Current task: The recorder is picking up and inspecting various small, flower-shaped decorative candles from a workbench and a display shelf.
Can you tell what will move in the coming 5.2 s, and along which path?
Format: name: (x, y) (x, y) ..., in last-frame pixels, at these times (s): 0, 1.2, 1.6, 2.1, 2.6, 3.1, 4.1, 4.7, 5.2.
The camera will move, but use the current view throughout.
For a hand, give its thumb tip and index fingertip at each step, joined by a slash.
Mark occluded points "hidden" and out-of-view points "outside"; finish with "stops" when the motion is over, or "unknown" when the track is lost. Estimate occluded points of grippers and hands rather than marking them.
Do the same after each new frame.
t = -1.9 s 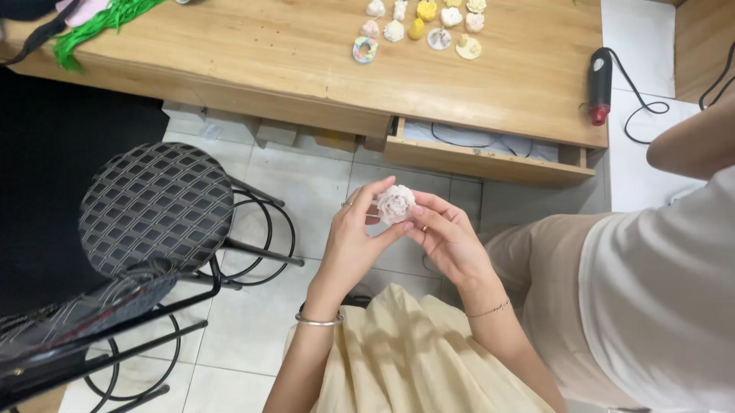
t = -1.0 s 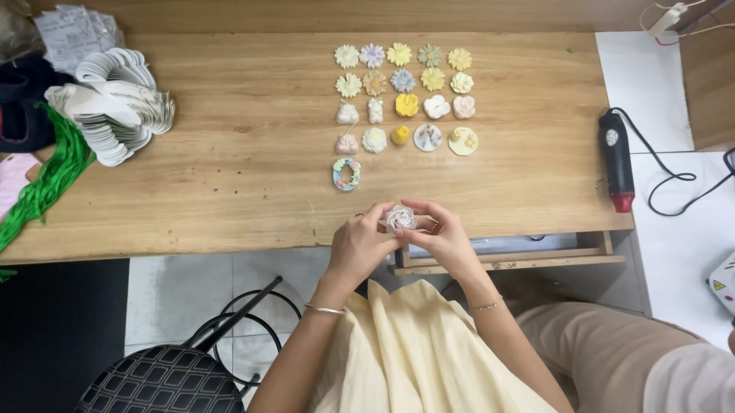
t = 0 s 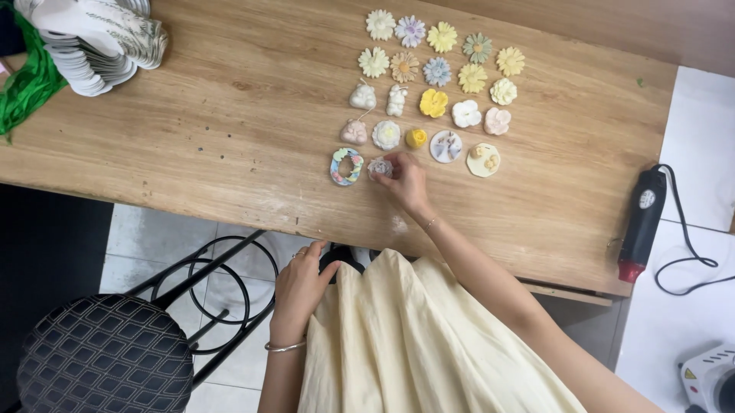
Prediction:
left hand: (337, 262)/(324, 242) (340, 251)/(331, 238) (269, 329)/(266, 314) outside outside outside outside outside outside
right hand: (374, 175)/(387, 160) (386, 186)/(383, 183) (316, 222)/(295, 210) outside outside outside outside outside outside

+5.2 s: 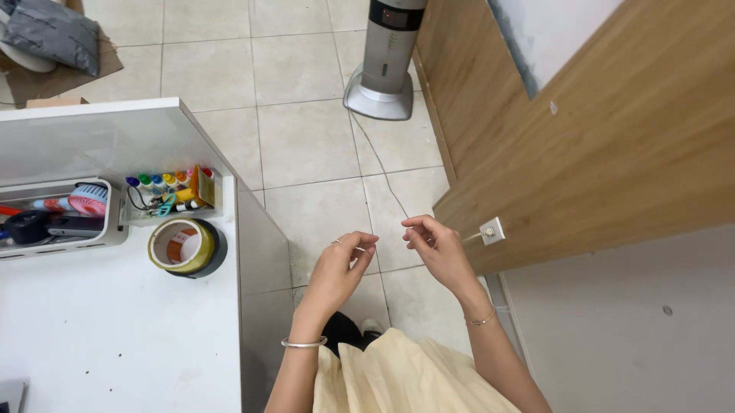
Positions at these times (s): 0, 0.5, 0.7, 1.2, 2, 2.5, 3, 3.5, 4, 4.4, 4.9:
left hand: (372, 249)/(374, 241) (325, 90)/(327, 86) (298, 14)/(300, 12) outside outside outside outside outside outside outside outside
right hand: (410, 232)/(403, 225) (353, 95)/(348, 95) (323, 31)/(320, 29) outside outside outside outside outside outside outside outside

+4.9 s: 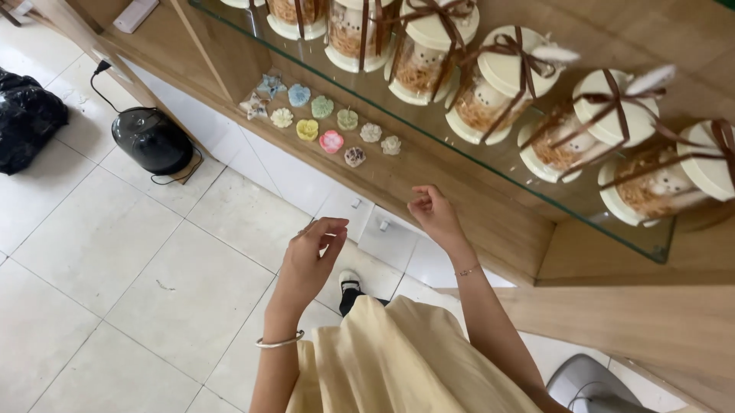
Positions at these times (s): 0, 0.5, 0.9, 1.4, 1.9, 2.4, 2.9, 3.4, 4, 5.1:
white peony flower candle: (392, 145) (392, 145) (391, 148) (360, 142) (322, 102) (335, 82) (350, 86) (360, 91) (364, 78) (370, 94)
left hand: (341, 234)/(344, 223) (314, 177)/(317, 167) (300, 149)/(305, 144) (316, 149)/(330, 106) (313, 129)/(332, 84) (328, 104)/(334, 53) (345, 110)/(348, 46) (353, 110)/(357, 60) (357, 105)/(359, 59) (354, 119)/(362, 76)
right hand: (410, 206)/(413, 191) (381, 163)/(402, 143) (380, 157)/(400, 149) (358, 160)/(375, 140) (335, 138)/(359, 105) (365, 118)/(378, 96) (391, 117)/(388, 95) (397, 123)/(393, 103) (389, 119)/(395, 97) (396, 125)/(403, 108)

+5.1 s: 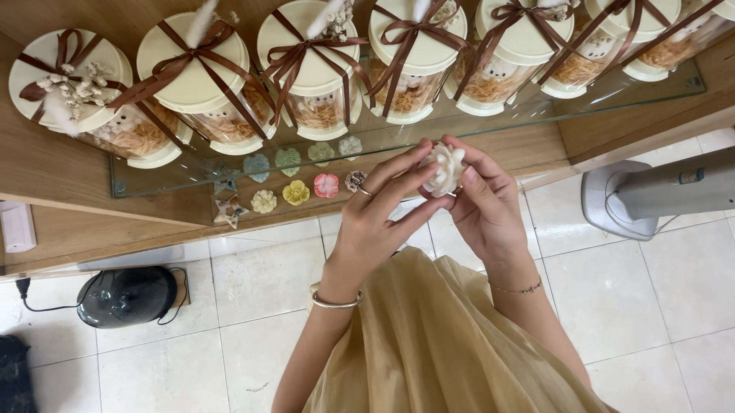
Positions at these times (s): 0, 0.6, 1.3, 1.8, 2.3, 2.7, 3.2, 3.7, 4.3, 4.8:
white peony flower candle: (443, 169) (446, 164) (448, 168) (454, 170) (458, 184) (466, 188) (461, 201) (466, 199) stops
left hand: (444, 201)/(433, 163) (449, 196)/(425, 140) (437, 186)/(417, 144) (432, 196)/(426, 172) (442, 214)/(430, 190) (451, 231)/(436, 204) (454, 251)/(417, 222) (436, 223)/(410, 206) (457, 230)/(436, 212) (464, 241)/(436, 215)
right hand: (471, 169)/(450, 142) (472, 161)/(441, 139) (480, 157)/(451, 148) (486, 156)/(451, 150) (489, 153)/(453, 166) (493, 156)/(463, 166) (478, 163)/(447, 176) (486, 162)/(456, 174) (485, 166)/(460, 178) (488, 164)/(464, 175)

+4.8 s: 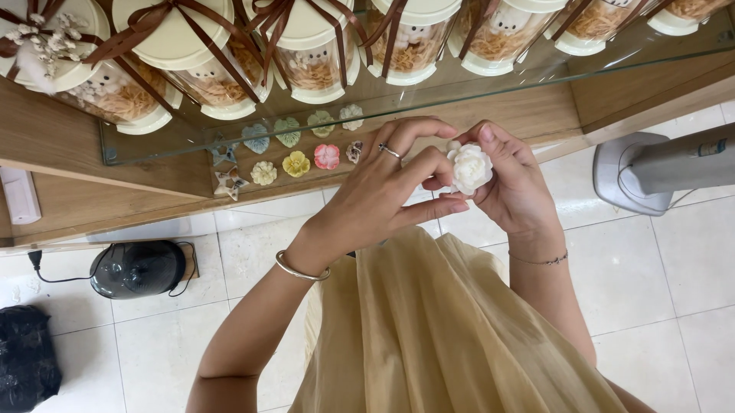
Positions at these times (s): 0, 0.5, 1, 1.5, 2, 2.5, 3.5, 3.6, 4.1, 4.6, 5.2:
white peony flower candle: (469, 168) (471, 161) (462, 161) (458, 167) (471, 153) (460, 153) (440, 139) (440, 136) (427, 135) (433, 138) (426, 126)
left hand: (463, 210)/(434, 184) (449, 198)/(442, 181) (445, 179)/(425, 170) (443, 209)/(428, 195) (388, 170)/(402, 175) (408, 181)/(393, 145) (454, 168)/(431, 109) (450, 164)/(422, 107) (414, 153)/(413, 122) (425, 165)/(419, 111) (434, 160)/(413, 97)
right hand: (491, 129)/(465, 142) (495, 124)/(468, 136) (487, 124)/(460, 132) (480, 126)/(458, 140) (493, 113)/(459, 130) (482, 114)/(449, 129) (487, 125)/(454, 103) (483, 141)/(464, 105) (441, 183)/(461, 108) (434, 169)/(448, 122) (429, 153)/(443, 111)

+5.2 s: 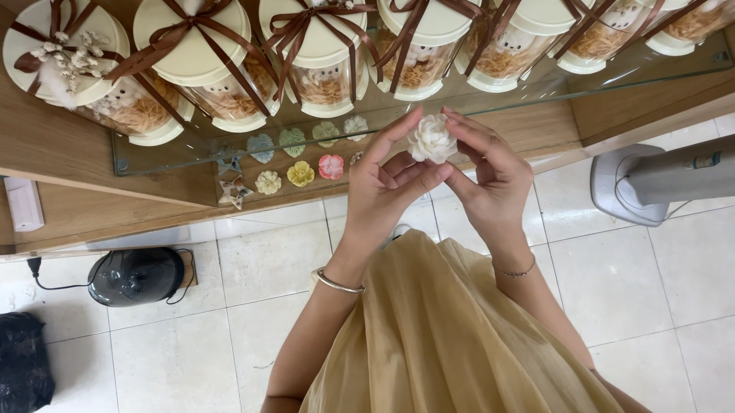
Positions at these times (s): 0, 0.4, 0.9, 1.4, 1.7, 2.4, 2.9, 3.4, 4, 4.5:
white peony flower candle: (432, 139) (427, 135) (418, 136) (392, 172) (370, 191) (502, 254) outside outside outside outside
left hand: (440, 172)/(420, 111) (417, 151)/(408, 115) (391, 148)/(401, 115) (390, 199)/(367, 141) (365, 214)/(328, 159) (490, 296)/(480, 242) outside outside outside outside
right hand: (435, 165)/(449, 125) (433, 162)/(448, 126) (419, 165)/(442, 114) (403, 194)/(414, 154) (381, 232)/(392, 173) (526, 274)/(522, 227) outside outside outside outside

